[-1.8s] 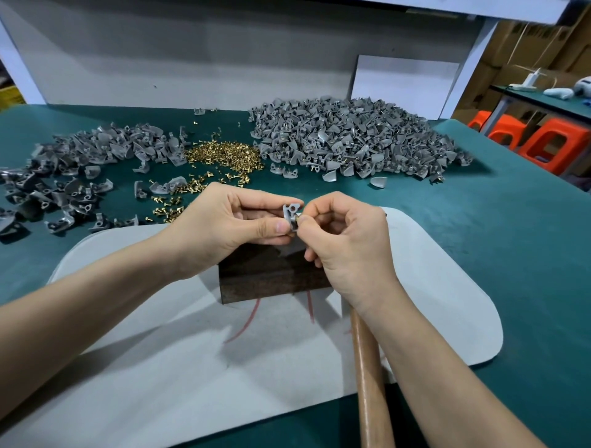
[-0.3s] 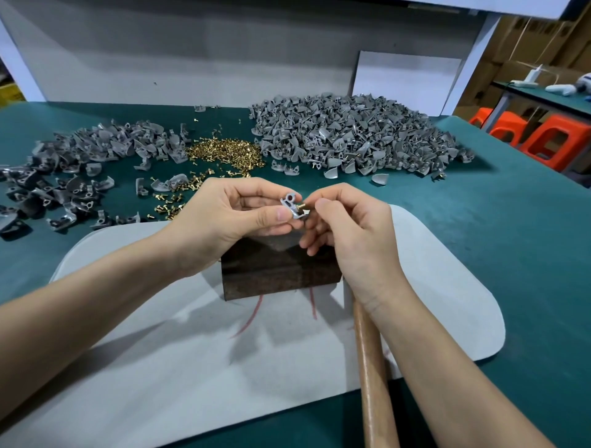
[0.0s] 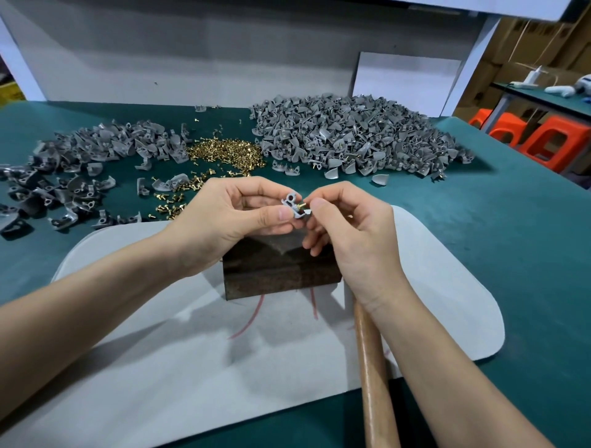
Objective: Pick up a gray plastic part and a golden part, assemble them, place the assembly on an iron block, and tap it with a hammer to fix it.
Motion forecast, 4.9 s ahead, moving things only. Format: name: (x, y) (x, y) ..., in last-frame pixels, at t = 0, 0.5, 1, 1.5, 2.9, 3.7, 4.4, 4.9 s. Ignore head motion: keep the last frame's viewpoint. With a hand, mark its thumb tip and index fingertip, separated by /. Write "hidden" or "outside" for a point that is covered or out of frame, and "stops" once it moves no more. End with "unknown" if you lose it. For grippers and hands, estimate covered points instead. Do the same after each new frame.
small gray plastic part: (295, 206) (295, 208) (296, 210) (296, 212) (294, 206) (294, 204) (288, 232) (287, 244)
small golden rivet: (303, 207) (301, 211) (301, 212) (302, 215) (303, 209) (301, 206) (289, 229) (286, 240)
hammer with wooden handle: (369, 344) (369, 344) (369, 344) (369, 344) (369, 344) (369, 344) (369, 317) (481, 339)
left hand: (287, 218)/(297, 199) (288, 219)/(292, 201) (290, 220)/(294, 201) (289, 223)/(293, 203) (285, 217)/(290, 198) (286, 214)/(291, 195) (281, 233)/(288, 225) (276, 241)/(278, 238)
right hand: (311, 202)/(304, 208) (299, 213)/(302, 215) (299, 216)/(304, 218) (298, 218)/(303, 220) (306, 205)/(303, 210) (304, 207)/(301, 206) (347, 231)/(368, 248) (354, 215)/(359, 197)

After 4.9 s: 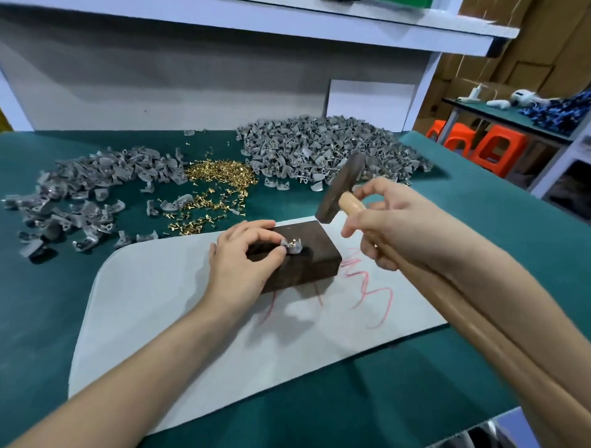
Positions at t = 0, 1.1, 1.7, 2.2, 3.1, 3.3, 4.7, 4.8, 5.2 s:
small gray plastic part: (293, 247) (291, 245) (290, 248) (291, 244) (294, 247) (294, 247) (278, 242) stops
hammer with wooden handle: (443, 297) (422, 333) (406, 345) (425, 319) (416, 340) (407, 335) (383, 344) (383, 343) (375, 346)
left hand: (282, 246)/(286, 243) (281, 247)/(281, 246) (280, 247)/(281, 246) (279, 244)/(285, 247) (281, 245)/(284, 247) (281, 247)/(283, 250) (270, 229)/(279, 225) stops
right hand: (346, 219)/(348, 205) (315, 189)/(328, 218) (311, 209)/(325, 231) (346, 172)/(355, 209) (319, 213)/(333, 247) (313, 203)/(332, 230) (335, 231)/(327, 246) (337, 235)/(327, 257) (339, 241)/(337, 260)

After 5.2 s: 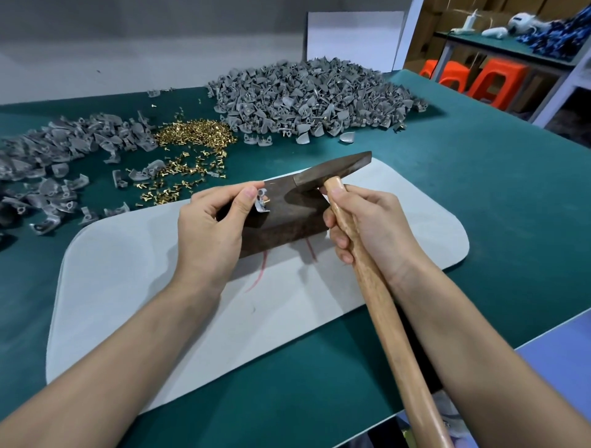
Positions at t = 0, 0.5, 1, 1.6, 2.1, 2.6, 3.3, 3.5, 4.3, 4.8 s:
small gray plastic part: (261, 200) (261, 199) (263, 200) (267, 200) (269, 201) (266, 199) (203, 190) (208, 191) (248, 211) (243, 212)
small golden rivet: (266, 200) (266, 199) (267, 197) (268, 195) (268, 194) (269, 192) (253, 197) (252, 196) (249, 188) (247, 182)
hammer with wooden handle: (377, 297) (376, 297) (377, 299) (394, 289) (391, 292) (415, 262) (342, 169) stops
left hand: (250, 185)/(261, 180) (252, 184)/(261, 182) (256, 188)/(265, 181) (263, 193)/(266, 186) (260, 192)/(265, 190) (257, 192)/(264, 189) (189, 186)/(198, 182) (194, 185)/(205, 180) (250, 180)/(261, 195) (240, 177)/(254, 191)
right hand: (329, 190)/(329, 212) (329, 192)/(329, 213) (329, 192)/(323, 212) (299, 158)/(319, 188) (282, 171)/(300, 188) (317, 131)/(327, 155) (253, 179)/(246, 164) (242, 188)/(245, 187) (250, 173)/(249, 175) (249, 186)/(246, 180)

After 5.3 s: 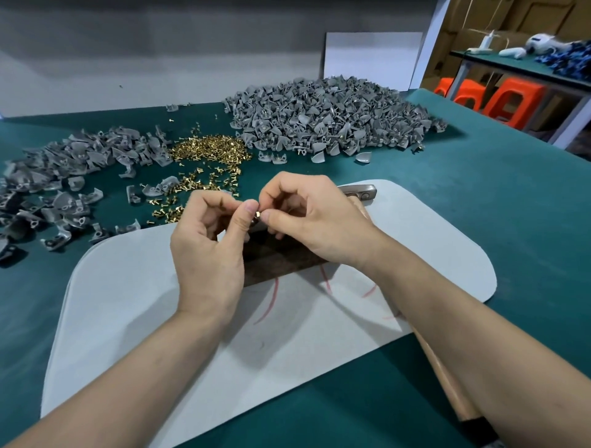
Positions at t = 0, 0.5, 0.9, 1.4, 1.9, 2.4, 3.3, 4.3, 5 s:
small gray plastic part: (253, 221) (252, 209) (259, 200) (260, 199) (261, 195) (262, 196) (264, 201) (259, 200) (265, 208)
small golden rivet: (258, 214) (263, 198) (270, 193) (265, 201) (269, 200) hidden hidden (267, 198) (272, 209)
left hand: (253, 201)/(240, 207) (259, 209)/(265, 191) (259, 204)/(255, 192) (258, 201)/(253, 185) (269, 208)/(259, 177) (269, 210)/(260, 180) (273, 215)/(264, 188) (272, 211)/(254, 197) (280, 221)/(264, 205)
right hand: (261, 213)/(263, 211) (268, 203)/(267, 200) (275, 193)/(278, 191) (268, 201)/(269, 205) (270, 203)/(274, 205) (270, 199)/(274, 204) (272, 205)/(274, 209) (271, 196)/(269, 201) (273, 207)/(276, 212)

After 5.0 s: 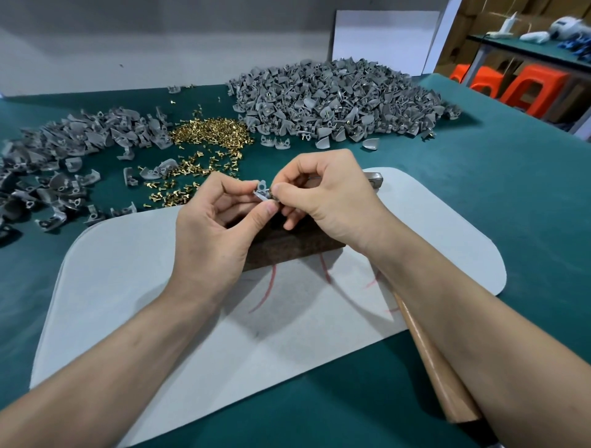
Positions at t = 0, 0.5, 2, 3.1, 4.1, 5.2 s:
small gray plastic part: (263, 192) (262, 192) (271, 197) (282, 212) stops
small golden rivet: (272, 194) (271, 193) (272, 195) (282, 207) stops
hammer with wooden handle: (400, 301) (400, 301) (399, 278) (448, 368) (429, 344) (428, 343)
left hand: (279, 207)/(262, 190) (277, 206)/(260, 190) (266, 202)/(259, 201) (272, 210)/(271, 211) stops
right hand: (273, 192)/(275, 197) (273, 191)/(274, 197) (347, 215)/(377, 222) (303, 174)/(337, 195) (301, 181)/(328, 204) (299, 177)/(327, 199)

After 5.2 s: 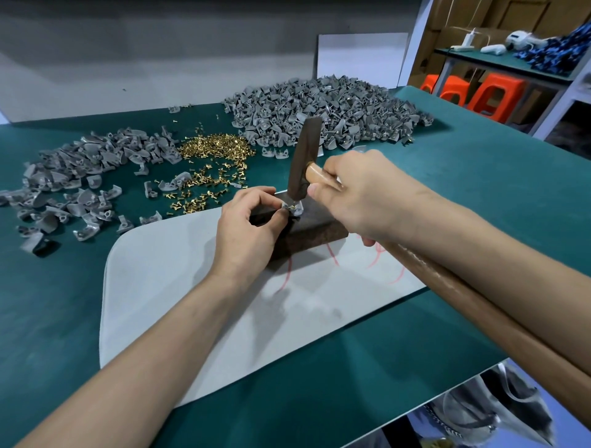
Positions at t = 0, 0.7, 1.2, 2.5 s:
hammer with wooden handle: (420, 268) (420, 282) (435, 252) (399, 255)
right hand: (309, 179)/(333, 194) (313, 183)/(338, 199) (323, 165)/(349, 184) (354, 182)/(349, 200)

